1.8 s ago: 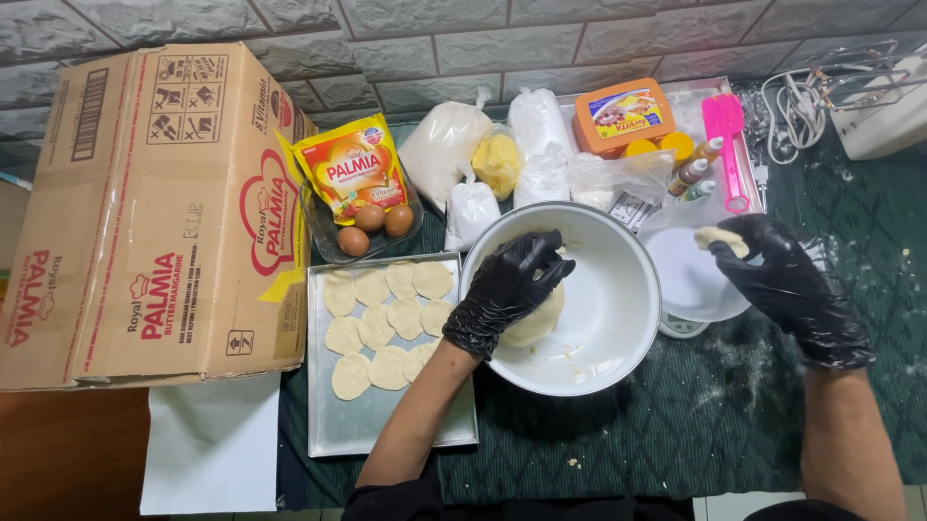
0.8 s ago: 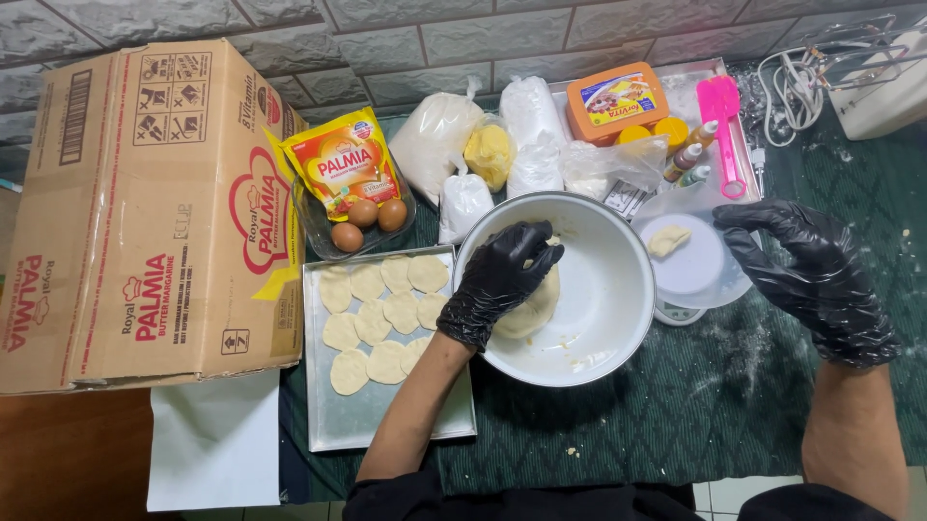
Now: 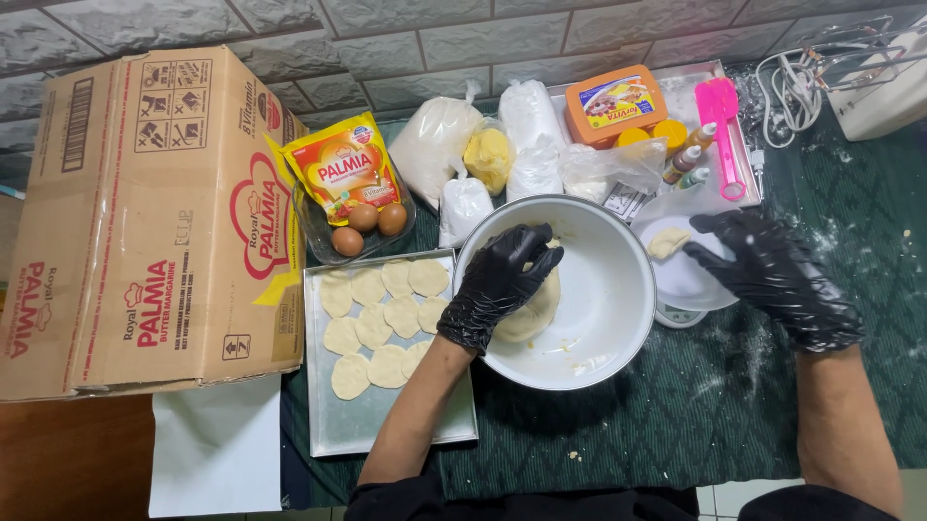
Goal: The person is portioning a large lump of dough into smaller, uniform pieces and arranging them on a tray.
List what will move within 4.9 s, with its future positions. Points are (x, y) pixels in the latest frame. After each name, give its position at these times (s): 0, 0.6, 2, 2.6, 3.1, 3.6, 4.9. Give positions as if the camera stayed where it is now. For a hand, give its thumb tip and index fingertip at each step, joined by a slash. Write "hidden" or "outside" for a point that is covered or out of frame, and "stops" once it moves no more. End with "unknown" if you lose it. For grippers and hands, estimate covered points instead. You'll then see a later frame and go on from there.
small dough piece: (666, 243) (650, 246) hidden (589, 245) (595, 250) (607, 228) (547, 241)
left hand: (557, 248)/(549, 237) (549, 252)/(552, 222) (545, 279)/(542, 265) (546, 272)/(540, 266) (562, 264)/(532, 278) (541, 235)/(516, 254) (531, 212)/(507, 236)
right hand: (700, 250)/(690, 231) (667, 233)/(640, 223) (559, 265)/(563, 246) (566, 236)/(599, 252) (567, 239)/(606, 258) (573, 231)/(601, 235) (555, 275)/(541, 250)

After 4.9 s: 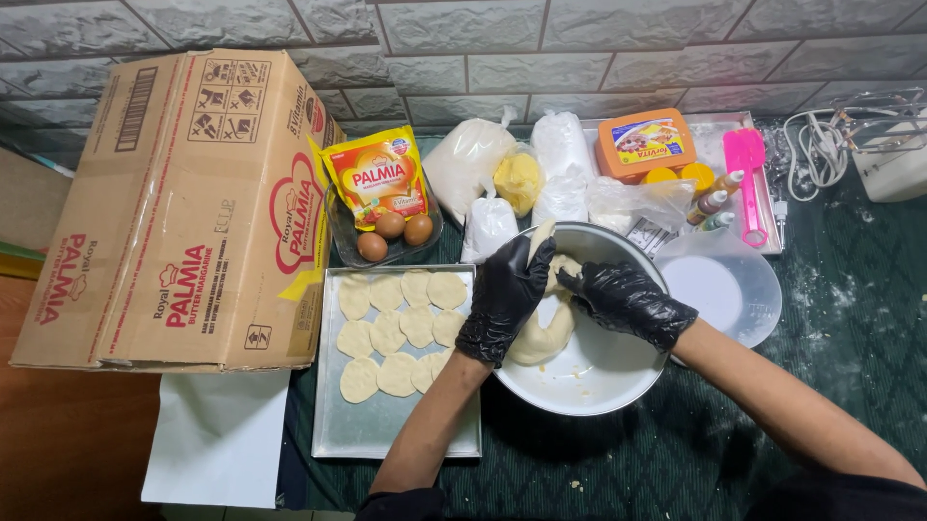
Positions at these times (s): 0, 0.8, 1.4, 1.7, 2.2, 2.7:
small dough piece: (568, 268) (580, 259) (745, 280) (692, 270) stops
left hand: (562, 237)/(536, 258) (577, 270)/(575, 241) (579, 273)/(574, 238) (570, 270)/(584, 269) (577, 271)/(574, 246) (577, 270)/(574, 248)
right hand: (574, 301)/(562, 276) (590, 261)/(577, 233) (753, 290)/(735, 276) (724, 322)/(770, 338) (729, 296)/(758, 309) (730, 292)/(735, 295)

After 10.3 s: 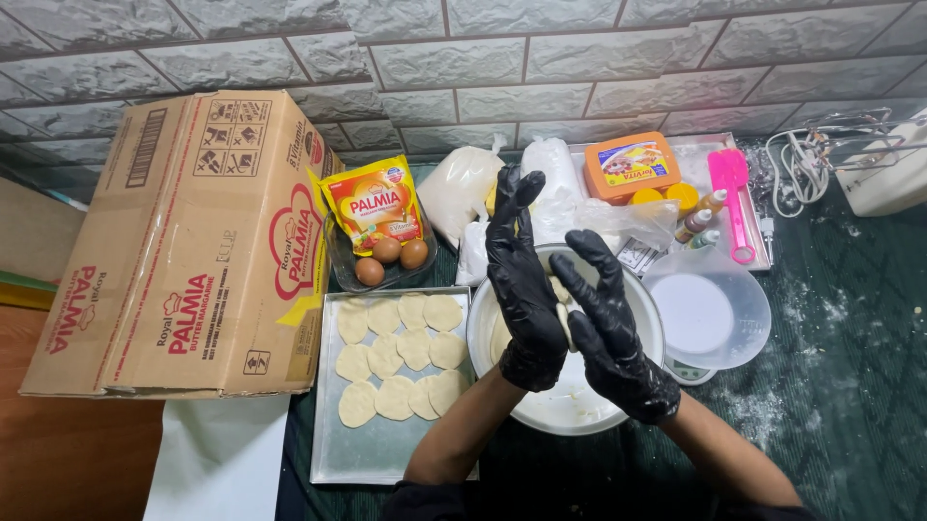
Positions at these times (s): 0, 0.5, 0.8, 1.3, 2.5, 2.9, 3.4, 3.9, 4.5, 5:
small dough piece: (566, 324) (573, 309) (575, 315) (580, 306) (583, 337) (577, 331) (583, 337) (582, 329) (586, 320) (585, 310)
left hand: (495, 239)/(506, 184) (591, 326)/(571, 317) (566, 336)/(561, 313) (562, 317)/(554, 311) (564, 331)/(580, 326) (569, 333)/(575, 323) (568, 329)/(553, 338) (551, 331)/(561, 299) (561, 322)/(562, 321) (558, 313)/(561, 314)
right hand: (574, 314)/(555, 263) (595, 290)/(596, 284) (587, 327)/(573, 327) (574, 322)/(587, 319) (594, 338)/(575, 345) (578, 338)/(559, 328) (590, 334)/(603, 348) (591, 324)/(607, 336) (594, 325)/(592, 335) (592, 305)/(582, 316)

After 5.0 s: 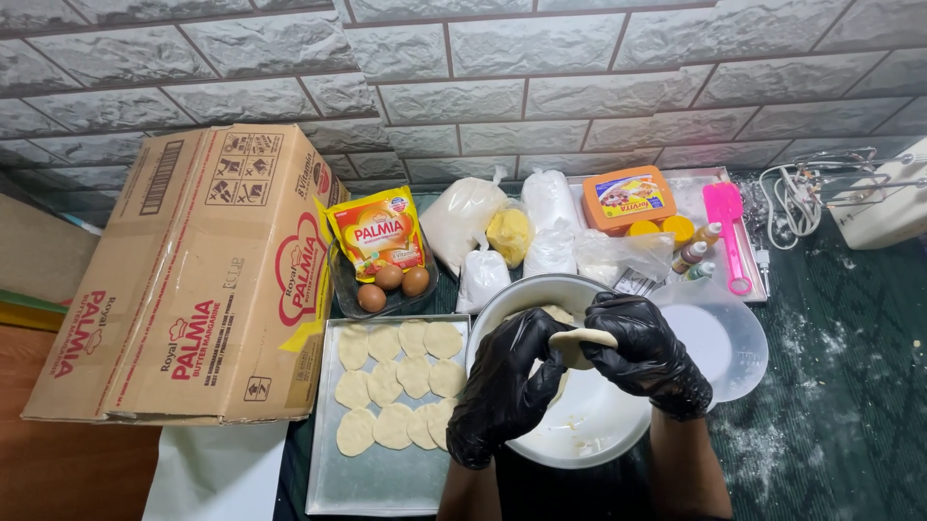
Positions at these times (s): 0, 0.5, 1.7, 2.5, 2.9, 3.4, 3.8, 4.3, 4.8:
small dough piece: (581, 343) (578, 357) (562, 345) (570, 341) (574, 348) (572, 335) (575, 343) (568, 342) (561, 347)
left hand: (554, 345)/(557, 347) (557, 346)/(561, 349) (559, 346)/(555, 344) (552, 336)/(562, 337) (548, 345)/(543, 359) (564, 347)/(542, 359) (553, 334)/(530, 361) (552, 339)/(548, 345) (562, 334)/(559, 335)
right hand: (588, 338)/(578, 349) (580, 342)/(589, 351) (560, 354)/(584, 358) (566, 341)/(576, 350) (574, 352)/(581, 347) (579, 355)/(579, 310) (590, 339)/(588, 331) (573, 346)/(569, 343) (568, 367)/(556, 364)

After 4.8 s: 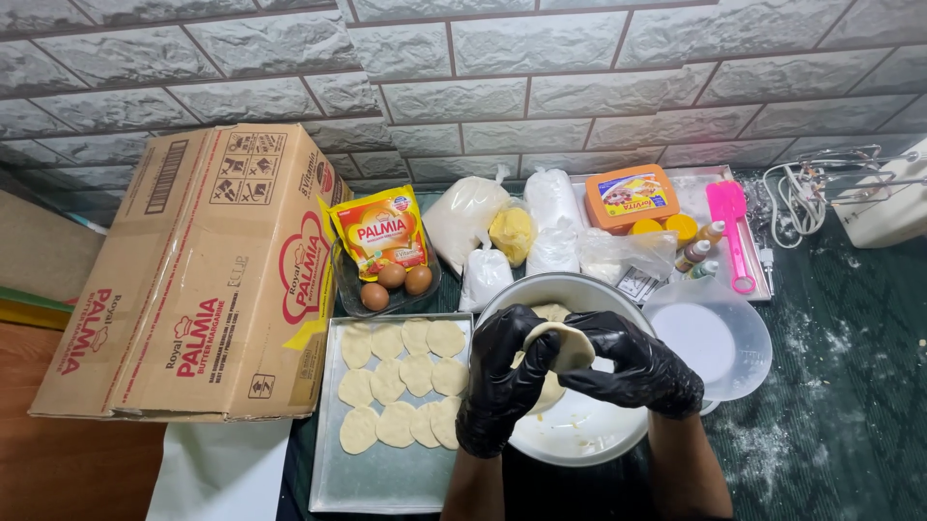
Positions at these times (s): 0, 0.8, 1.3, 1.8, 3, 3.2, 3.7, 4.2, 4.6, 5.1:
small dough piece: (562, 346) (578, 354) (576, 349) (572, 348) (563, 338) (571, 340) (562, 340) (570, 330) (571, 343) (573, 325)
left hand: (563, 333)/(560, 334) (567, 335)/(567, 329) (560, 345)/(553, 337) (556, 338)/(532, 357) (549, 341)/(543, 342) (557, 340)/(560, 325) (542, 332)/(534, 346) (555, 334)/(546, 336) (555, 338)/(545, 342) (552, 331)/(546, 356)
right hand: (568, 365)/(557, 362) (577, 368)/(575, 340) (560, 345)/(585, 359) (562, 345)/(571, 352) (588, 335)/(588, 313) (581, 331)/(583, 345) (581, 332)/(587, 340) (589, 328)/(580, 312) (579, 330)/(584, 332) (580, 322)/(575, 308)

